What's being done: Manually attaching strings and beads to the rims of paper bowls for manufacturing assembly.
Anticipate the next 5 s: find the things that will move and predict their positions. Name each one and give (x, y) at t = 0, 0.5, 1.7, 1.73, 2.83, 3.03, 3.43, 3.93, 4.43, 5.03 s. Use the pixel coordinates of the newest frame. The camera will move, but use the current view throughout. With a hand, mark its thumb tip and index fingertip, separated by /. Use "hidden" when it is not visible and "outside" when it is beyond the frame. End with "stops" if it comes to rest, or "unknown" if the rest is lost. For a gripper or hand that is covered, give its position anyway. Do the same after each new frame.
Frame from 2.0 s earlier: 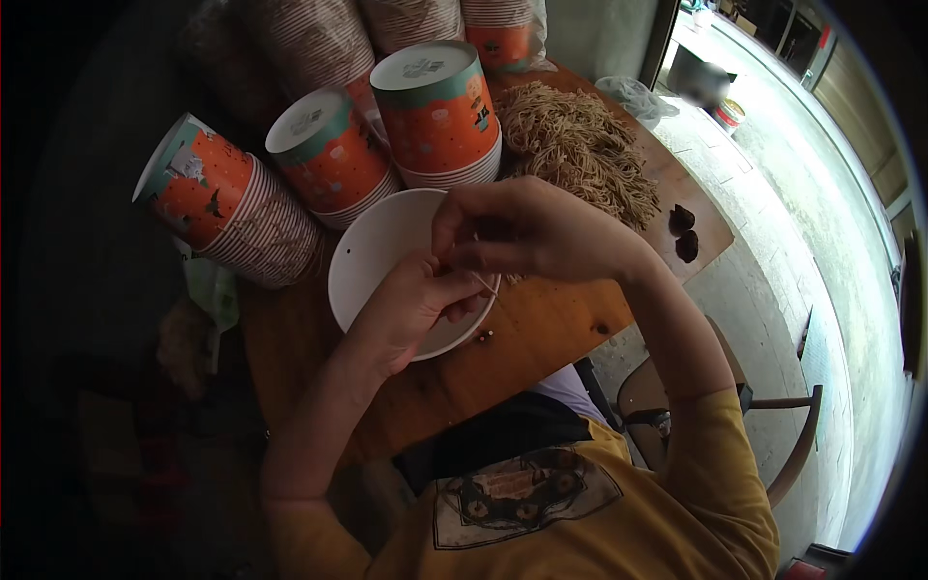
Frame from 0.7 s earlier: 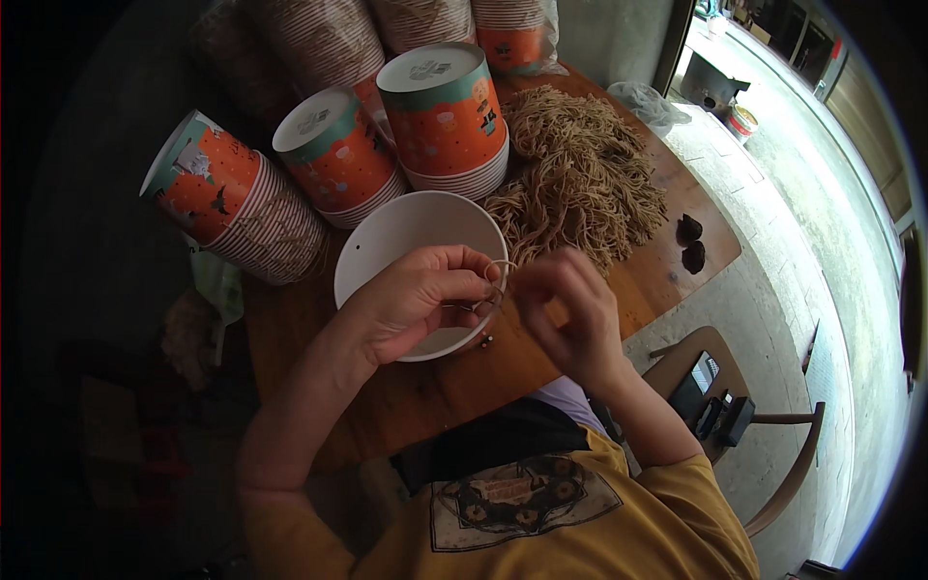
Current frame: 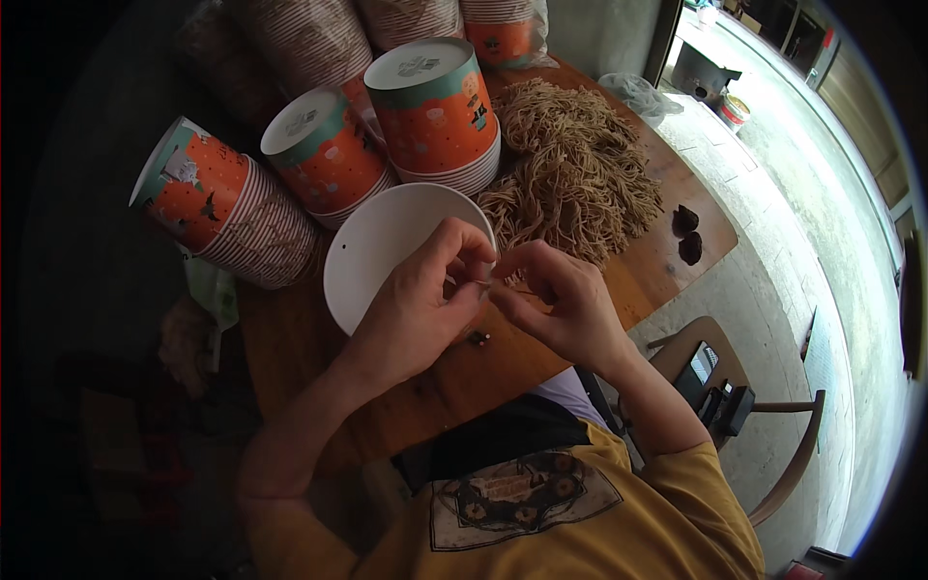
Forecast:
left hand: (479, 292)/(483, 263) (449, 261)/(453, 229) (476, 287)/(473, 243) (475, 288)/(473, 241) (475, 286)/(473, 279) (473, 284)/(474, 283) (481, 278)/(488, 282) (479, 286)/(485, 282) stops
right hand: (505, 295)/(511, 277) (495, 288)/(501, 275) (493, 286)/(501, 275) (493, 285)/(501, 274) (494, 287)/(501, 274) (496, 283)/(502, 270) (500, 287)/(503, 265) (493, 290)/(496, 276) (511, 269)/(505, 272) (518, 269)/(515, 264)

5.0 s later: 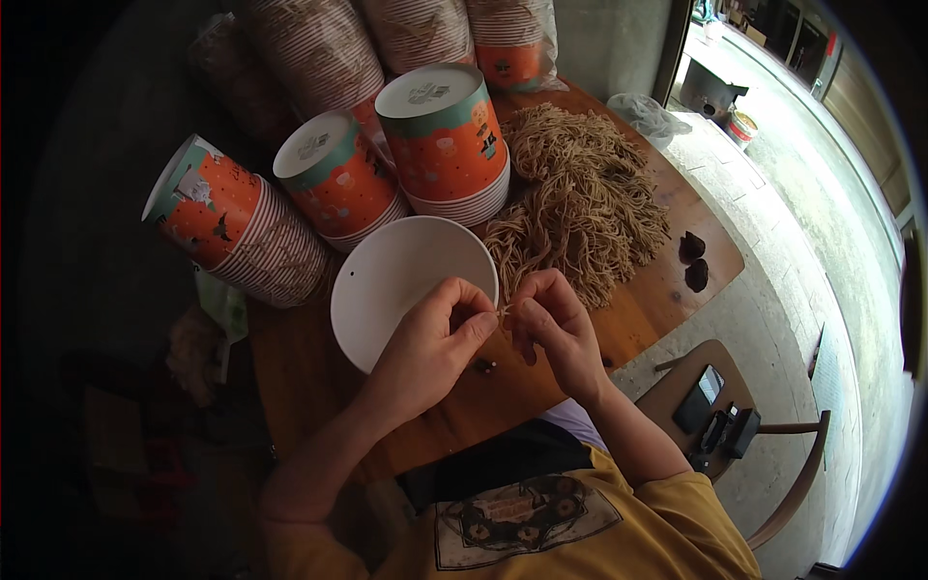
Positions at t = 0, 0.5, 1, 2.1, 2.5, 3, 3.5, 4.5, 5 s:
orange paper bowl: (413, 296) (415, 294) (416, 293) (418, 281) (408, 286) (392, 268) (383, 280) (400, 282) (404, 288)
tan twine string: (503, 312) (495, 316) (497, 319) (482, 343) (418, 344) (480, 255) (475, 230) (419, 276) (422, 272)
left hand: (491, 318)/(486, 315) (487, 311)/(480, 309) (486, 310)/(478, 307) (486, 353)/(485, 306) (352, 342)/(362, 338) (305, 277)/(319, 281) (295, 284)/(312, 274) (432, 319)/(433, 284) (425, 323)/(431, 280)
right hand: (524, 299)/(521, 294) (504, 326)/(515, 308) (509, 331)/(514, 316) (485, 357)/(477, 337) (530, 307)/(505, 304) (675, 245)/(666, 223) (631, 188)/(623, 192) (479, 325)/(487, 313) (466, 305)/(478, 292)

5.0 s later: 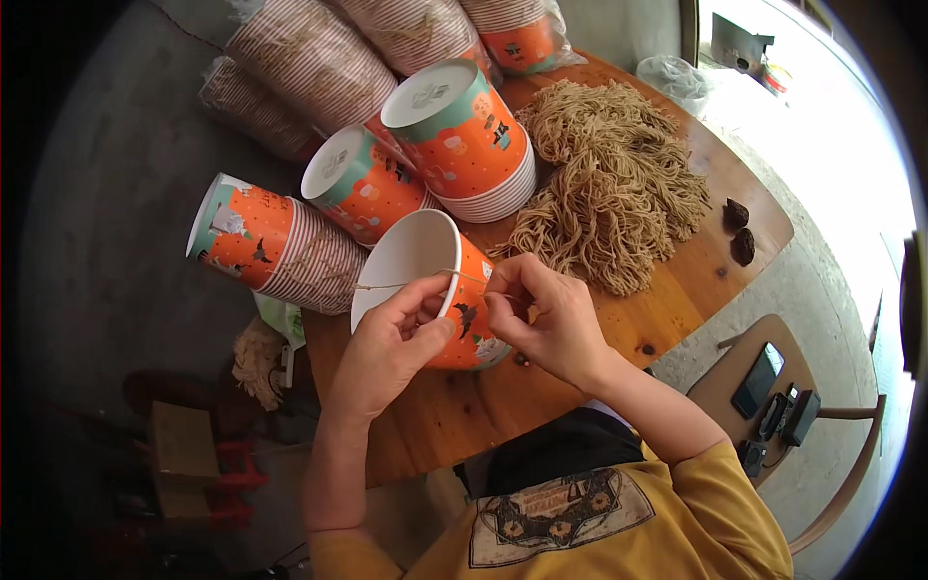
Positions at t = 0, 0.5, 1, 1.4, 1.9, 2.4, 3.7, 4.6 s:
orange paper bowl: (428, 291) (420, 293) (433, 304) (437, 304) (449, 298) (448, 293) (454, 290) (457, 287)
tan twine string: (442, 274) (434, 279) (452, 289) (503, 293) (509, 297) (478, 275) (518, 258) (535, 263)
left hand: (449, 324)/(456, 280) (461, 326)/(465, 283) (489, 310)/(498, 305) (487, 296)/(485, 295) (487, 260)/(494, 260) (519, 272)/(533, 262) (522, 281)/(534, 272) (528, 285)/(540, 277)
right hand: (489, 302)/(500, 289) (481, 301)/(490, 290) (509, 313)/(516, 297) (539, 307)/(540, 285) (520, 279)/(500, 268) (482, 263)/(477, 255) (539, 311)/(546, 300) (560, 257)/(533, 245)

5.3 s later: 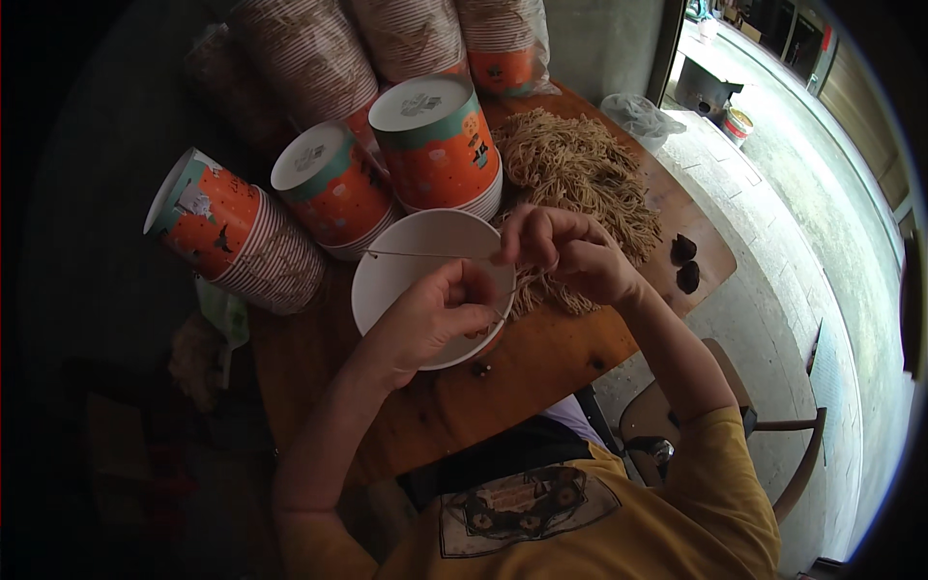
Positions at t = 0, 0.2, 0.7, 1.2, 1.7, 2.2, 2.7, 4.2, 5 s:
orange paper bowl: (432, 289) (433, 290) (440, 283) (440, 271) (434, 267) (435, 267) (433, 268) (433, 270) (429, 276)
tan twine string: (464, 258) (476, 249) (472, 240) (475, 243) (443, 226) (457, 235) (455, 238) (462, 247) (478, 266)
left hand: (492, 313)/(493, 293) (489, 312)/(488, 292) (491, 312)/(492, 292) (486, 312)/(486, 282) (471, 306)/(488, 255) (476, 304)/(484, 288) (473, 308)/(468, 300) (488, 296)/(473, 267) (492, 296)/(479, 267)
right hand: (555, 264)/(551, 264) (561, 265)/(555, 264) (539, 285)/(524, 273) (502, 316)/(510, 298) (489, 303)/(496, 295) (495, 303)/(500, 291) (492, 305)/(499, 294) (508, 301)/(502, 293) (499, 288)/(495, 290)

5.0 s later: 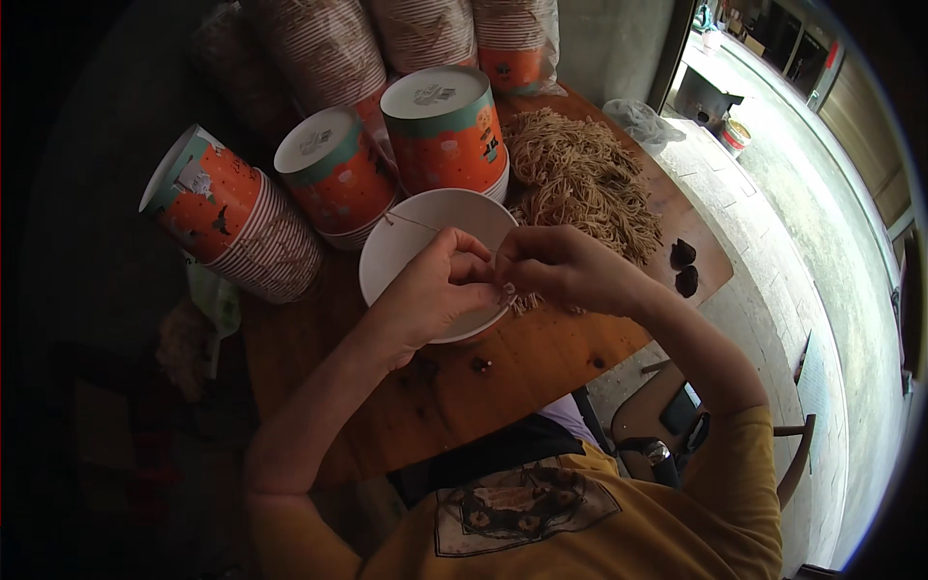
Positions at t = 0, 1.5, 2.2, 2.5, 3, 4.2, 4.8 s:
tan twine string: (490, 258) (475, 246) (471, 239) (472, 239) (471, 239) (462, 244) (470, 240)
left hand: (502, 289)/(489, 260) (493, 298)/(487, 267) (491, 300)/(486, 290) (491, 309)/(484, 291) (486, 304)/(482, 295) (485, 295)/(486, 285) (474, 302)/(467, 280)
right hand: (511, 281)/(506, 283) (514, 290)/(515, 284) (516, 299)/(516, 285) (513, 297)/(512, 286) (511, 301)/(511, 288) (524, 292)/(521, 291) (513, 314)/(516, 300)

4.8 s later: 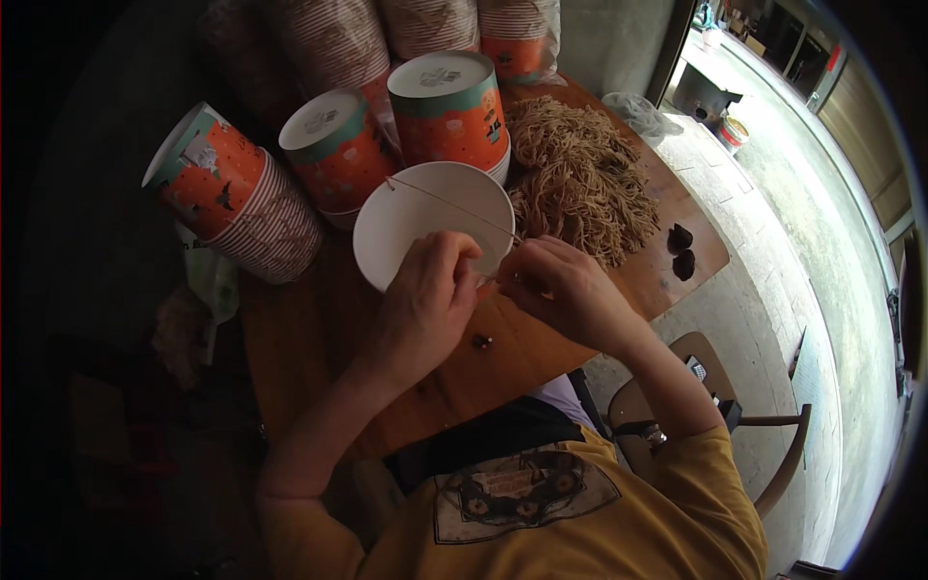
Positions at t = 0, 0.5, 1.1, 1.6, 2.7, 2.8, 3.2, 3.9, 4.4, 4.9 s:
orange paper bowl: (434, 232) (430, 232) (373, 255) (178, 144) (204, 169) stops
orange paper bowl: (338, 151) (338, 151) (338, 151) (338, 151) (301, 67) (276, 50) (394, 168) (382, 239) (373, 243) (373, 243)
tan twine string: (473, 215) (426, 206) (283, 199) (202, 204) hidden hidden hidden hidden hidden hidden
tan twine string: hidden hidden hidden hidden hidden hidden hidden (591, 200) (480, 270) (484, 308)
left hand: (476, 276)/(469, 254) (472, 312)/(463, 285) (279, 187)/(284, 163) (126, 185)/(86, 139) (157, 169)/(131, 166) (177, 161)/(162, 149) (261, 191)/(302, 154) (394, 293)/(394, 275) (490, 356)/(485, 310) (469, 346)/(466, 335)
right hand: (515, 288)/(517, 273) (466, 293)/(453, 287) (436, 199)/(388, 154) (176, 68)/(188, 71) (288, 42)/(310, 14) outside (479, 142)/(465, 109) (585, 185)/(588, 186) (484, 296)/(480, 297) (481, 309)/(480, 281)

